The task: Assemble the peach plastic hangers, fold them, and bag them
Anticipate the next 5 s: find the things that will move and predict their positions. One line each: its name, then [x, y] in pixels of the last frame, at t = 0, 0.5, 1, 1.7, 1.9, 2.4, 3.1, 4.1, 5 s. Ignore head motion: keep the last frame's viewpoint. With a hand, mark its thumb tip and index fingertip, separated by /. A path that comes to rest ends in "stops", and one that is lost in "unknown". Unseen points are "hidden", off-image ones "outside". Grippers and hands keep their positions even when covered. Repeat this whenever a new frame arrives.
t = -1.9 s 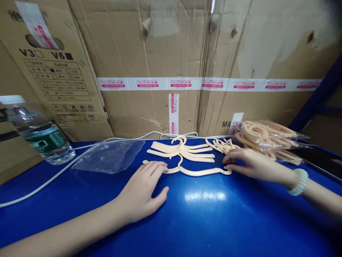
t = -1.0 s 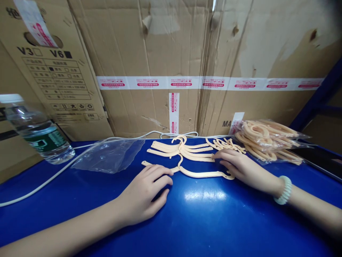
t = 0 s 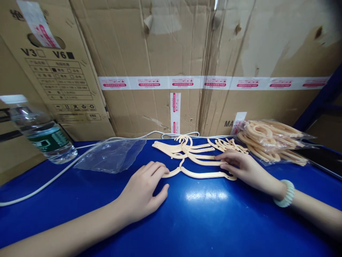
peach plastic hanger: [184, 148] [190, 145] [180, 149] [179, 150] [179, 150] [181, 151] [182, 160] [176, 150] [176, 175]
small peach hanger end piece: hidden hidden hidden [237, 141] [234, 143] [234, 143] [232, 152] [232, 155] [234, 190]
left hand: [165, 183]/[170, 178] [161, 172]/[166, 156] [159, 166]/[166, 169] [160, 165]/[166, 168] [159, 166]/[166, 168] [160, 167]/[167, 169] [160, 169]/[167, 171] [159, 168]/[161, 168] [161, 184]/[163, 186]
right hand: [218, 164]/[216, 162] [222, 158]/[221, 159] [228, 149]/[225, 147] [235, 143]/[232, 144] [236, 143]/[230, 140] [227, 156]/[229, 149] [224, 162]/[226, 165] [239, 141]/[234, 145] [228, 189]/[235, 187]

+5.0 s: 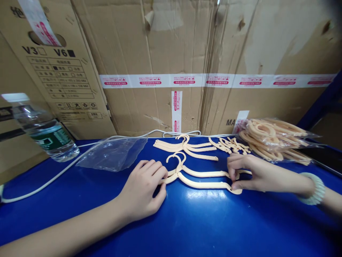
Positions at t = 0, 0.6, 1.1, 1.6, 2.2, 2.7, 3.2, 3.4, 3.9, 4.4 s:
small peach hanger end piece: [237, 189] [238, 188] [233, 180] hidden hidden hidden hidden hidden hidden [235, 181]
left hand: [162, 183]/[165, 185] [164, 181]/[173, 176] stops
right hand: [230, 188]/[237, 186] [227, 184]/[224, 174] [223, 183]/[225, 180] [222, 182]/[224, 178] [221, 180]/[223, 177] [221, 180]/[224, 177] [221, 180]/[224, 178] [221, 180]/[224, 177] [221, 180]/[225, 179] [222, 175]/[220, 171]

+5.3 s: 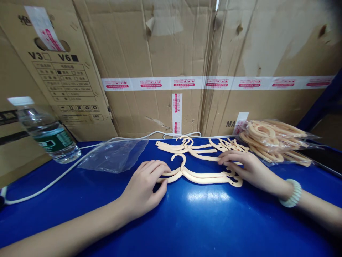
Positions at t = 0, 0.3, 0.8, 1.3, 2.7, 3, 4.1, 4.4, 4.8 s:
peach plastic hanger: [188, 149] [190, 148] [195, 131] [180, 150] [184, 158] [184, 157] [183, 159] [184, 161] [183, 165]
small peach hanger end piece: hidden hidden hidden hidden [235, 147] [228, 151] [231, 150] [228, 151] [231, 153]
left hand: [163, 179]/[172, 177] [163, 179]/[171, 176] [158, 168]/[163, 154] [163, 170]/[170, 165] [163, 172]/[170, 170] stops
right hand: [224, 162]/[218, 166] [226, 158]/[224, 153] [235, 151]/[237, 150] [232, 160]/[230, 151] [233, 147]/[240, 150] [239, 147]/[237, 143] [227, 161]/[228, 162] [226, 164]/[229, 163] [225, 165]/[230, 169]

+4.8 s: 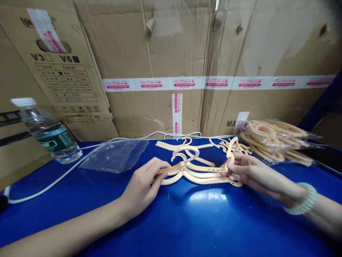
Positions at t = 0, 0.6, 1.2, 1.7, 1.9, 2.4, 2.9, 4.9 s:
peach plastic hanger: [184, 165] [178, 148] [178, 183] [180, 179] [181, 178] [183, 175] stops
small peach hanger end piece: [231, 153] [238, 149] [248, 196] [246, 196] [244, 195] [236, 177] [242, 183] [240, 178]
left hand: [163, 172]/[171, 171] [162, 168]/[168, 163] [154, 190]/[161, 188] [156, 188]/[163, 190] [154, 186]/[162, 188] [153, 186]/[164, 181] [153, 187]/[164, 180] [153, 189]/[165, 187]
right hand: [225, 165]/[230, 168] [232, 152]/[228, 145] [247, 174]/[244, 173] [233, 187]/[239, 191] [232, 203]/[237, 198] [226, 180]/[232, 178] [242, 190]/[232, 171] unknown

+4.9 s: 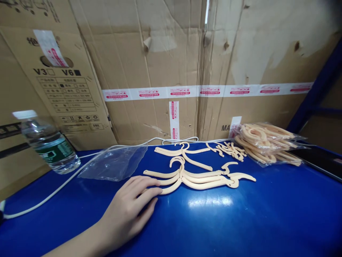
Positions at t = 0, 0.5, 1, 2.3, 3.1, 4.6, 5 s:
peach plastic hanger: [183, 152] [183, 152] [183, 151] [181, 171] stops
small peach hanger end piece: hidden hidden hidden hidden [225, 150] [231, 151] [224, 159]
left hand: [154, 195]/[166, 192] [164, 201]/[176, 197] [168, 205]/[180, 208] [163, 190]/[172, 184] stops

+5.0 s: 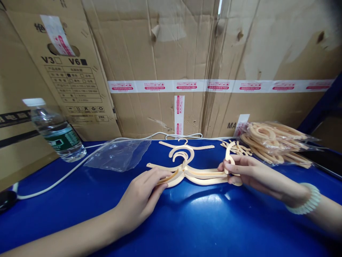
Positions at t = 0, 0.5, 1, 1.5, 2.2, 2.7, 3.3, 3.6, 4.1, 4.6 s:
peach plastic hanger: [185, 166] [185, 166] [185, 166] [185, 166] [185, 166] [186, 165] [187, 159] stops
peach plastic hanger: [184, 171] [184, 171] [184, 171] [184, 171] [184, 171] [185, 169] [186, 163] stops
peach plastic hanger: [184, 175] [184, 175] [184, 175] [184, 175] [184, 175] [185, 174] [186, 166] stops
peach plastic hanger: [183, 168] [184, 170] [184, 171] [182, 164] [182, 180] [184, 179] [185, 170] stops
small peach hanger end piece: [229, 156] [228, 159] [230, 159] [234, 156] [237, 194] [239, 184] [236, 176] [236, 177] [240, 176] [245, 176]
left hand: [164, 183]/[176, 177] [164, 183]/[174, 178] [164, 184]/[175, 179] [164, 182]/[176, 174] [165, 196]/[168, 195] [164, 187]/[165, 194] [160, 184]/[171, 176] [160, 184]/[172, 176] [163, 185]/[172, 182] [160, 189]/[168, 192]
right hand: [224, 165]/[223, 171] [223, 169]/[227, 174] [224, 170]/[229, 174] [222, 168]/[229, 170] [237, 163]/[238, 167] [234, 191]/[242, 191] [229, 180]/[243, 183] [229, 183]/[243, 185] [227, 197]/[226, 202] [226, 198]/[227, 206]

